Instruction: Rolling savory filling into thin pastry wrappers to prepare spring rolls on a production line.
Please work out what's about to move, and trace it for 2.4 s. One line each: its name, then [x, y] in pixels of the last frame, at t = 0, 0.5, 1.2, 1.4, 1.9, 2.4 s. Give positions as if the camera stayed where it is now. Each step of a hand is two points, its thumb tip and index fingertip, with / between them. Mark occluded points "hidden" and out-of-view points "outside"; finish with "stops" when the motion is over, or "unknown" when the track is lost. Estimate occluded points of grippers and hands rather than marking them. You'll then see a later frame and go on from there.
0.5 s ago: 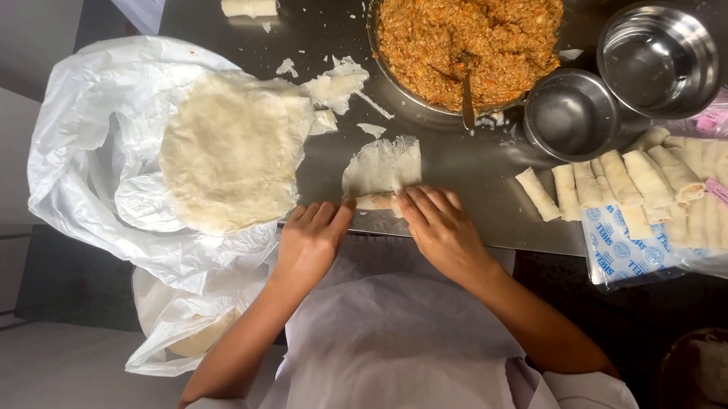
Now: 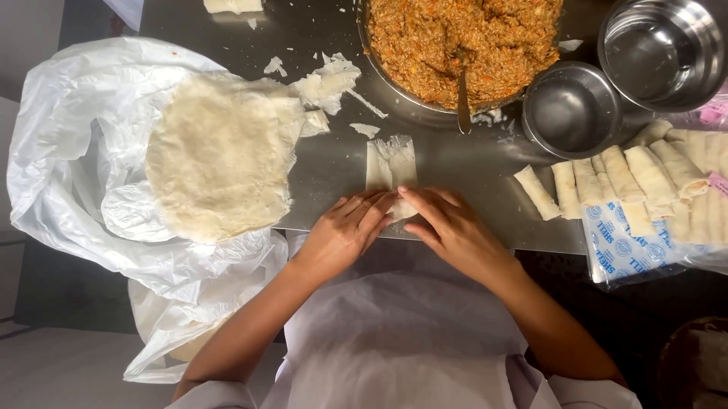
spring roll in thin pastry wrapper: [392, 195] [392, 192] [393, 175] [393, 173] [395, 169] [404, 196]
left hand: [389, 214]/[395, 195] [375, 195]/[391, 195] [380, 190]/[386, 175] [376, 183]/[382, 169] [384, 178]/[377, 179] [376, 207]/[392, 193]
right hand: [412, 221]/[399, 192] [416, 190]/[403, 189] [410, 182]/[397, 177] [402, 184]/[403, 174] [411, 180]/[403, 168] [510, 147]/[540, 102]

